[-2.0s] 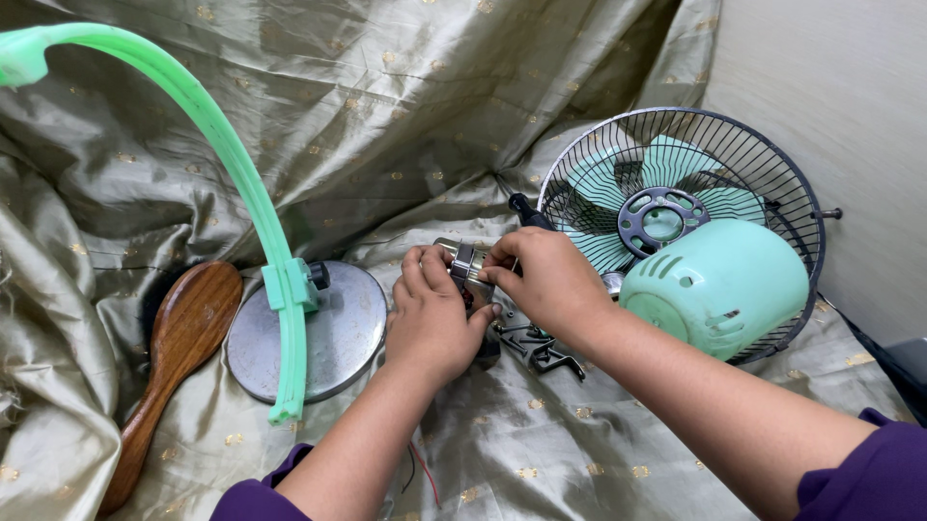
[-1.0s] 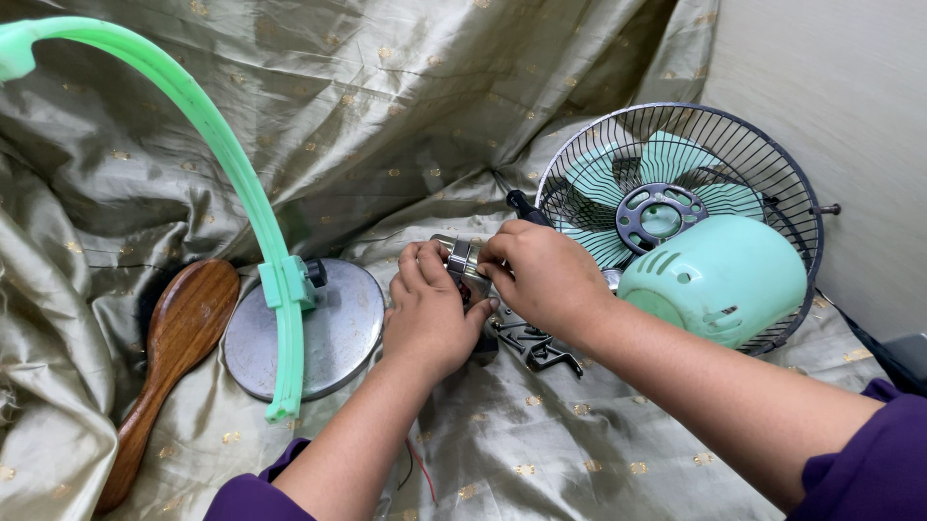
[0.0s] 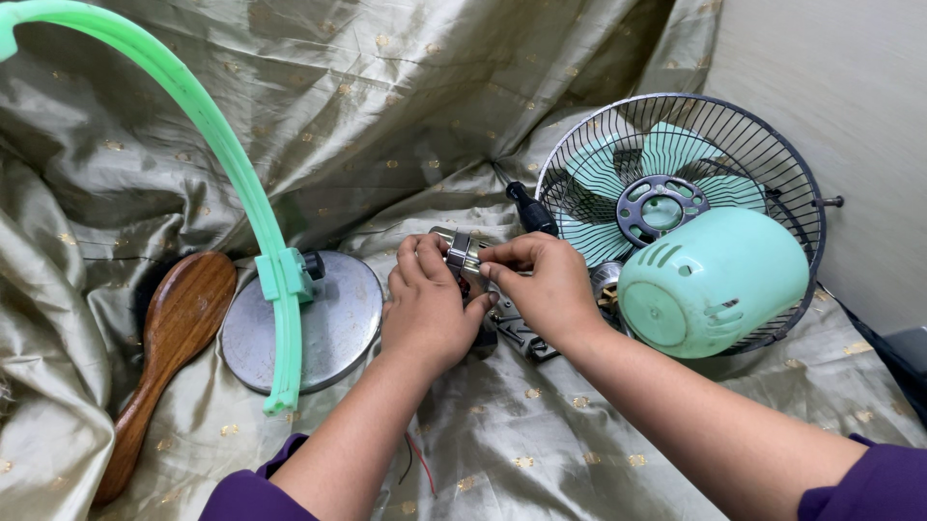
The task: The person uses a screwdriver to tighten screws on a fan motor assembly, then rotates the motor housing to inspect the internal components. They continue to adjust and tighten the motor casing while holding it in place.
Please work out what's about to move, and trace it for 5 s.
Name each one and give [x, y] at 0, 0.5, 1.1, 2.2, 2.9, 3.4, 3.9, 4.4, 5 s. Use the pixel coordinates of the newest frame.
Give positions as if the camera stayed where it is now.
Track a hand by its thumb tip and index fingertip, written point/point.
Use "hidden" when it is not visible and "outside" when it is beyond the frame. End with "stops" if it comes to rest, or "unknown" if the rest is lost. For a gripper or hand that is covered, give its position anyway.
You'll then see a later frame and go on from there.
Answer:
right hand: [488, 269]/[487, 255] [487, 261]/[486, 255] [505, 239]/[499, 241] [487, 267]/[484, 254] [486, 261]/[492, 260] [485, 271]/[490, 260] [488, 279]/[487, 259] [482, 268]/[482, 248] [480, 263]/[488, 257]

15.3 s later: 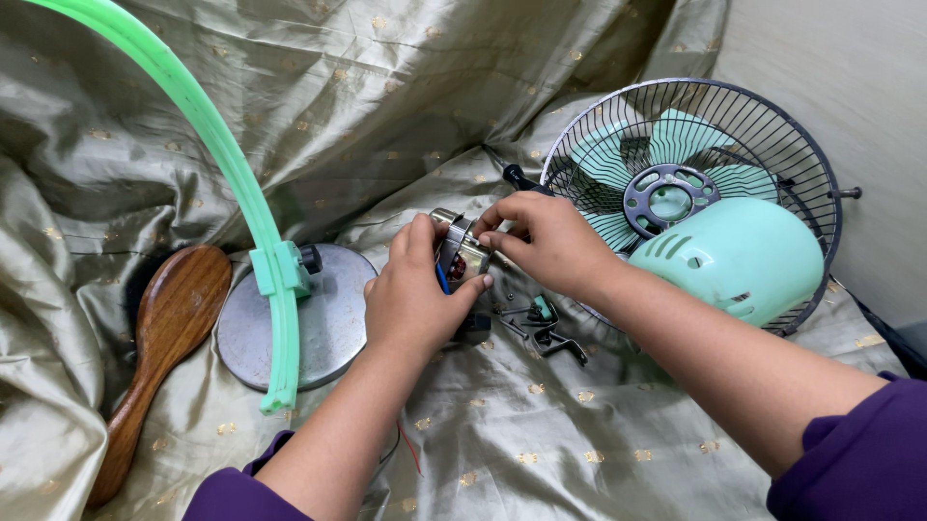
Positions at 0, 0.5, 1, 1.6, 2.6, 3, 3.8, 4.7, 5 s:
left hand: [487, 283]/[440, 233] [487, 283]/[440, 233] [489, 283]/[439, 232] [484, 288]/[439, 216] [488, 293]/[451, 223] [487, 287]/[449, 220] [488, 283]/[448, 216] [488, 281]/[446, 219] [487, 282]/[444, 210]
right hand: [482, 242]/[485, 230] [489, 244]/[485, 231] [486, 245]/[474, 232] [478, 245]/[488, 235] [482, 251]/[491, 242] [470, 251]/[490, 240] [476, 256]/[482, 233] [485, 263]/[486, 241] [545, 236]/[526, 225]

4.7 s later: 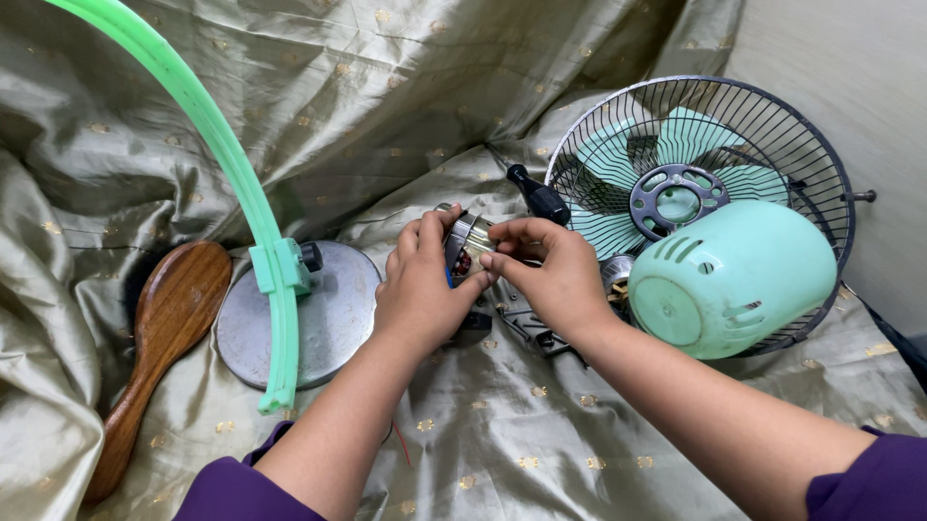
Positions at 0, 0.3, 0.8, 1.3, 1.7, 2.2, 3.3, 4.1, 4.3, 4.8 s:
small green plastic knob piece: [548, 306] [548, 306] [549, 297] [492, 313] stops
bent metal bracket: [552, 342] [552, 342] [555, 326] [523, 347] [536, 341] stops
right hand: [489, 259]/[490, 238] [551, 234]/[531, 222] [570, 346]/[561, 279] [552, 344]/[519, 271] [532, 314]/[514, 292] [510, 323]/[509, 313] [496, 253]/[497, 240] [499, 249]/[495, 233] [492, 247]/[493, 235] [499, 245]/[507, 244]

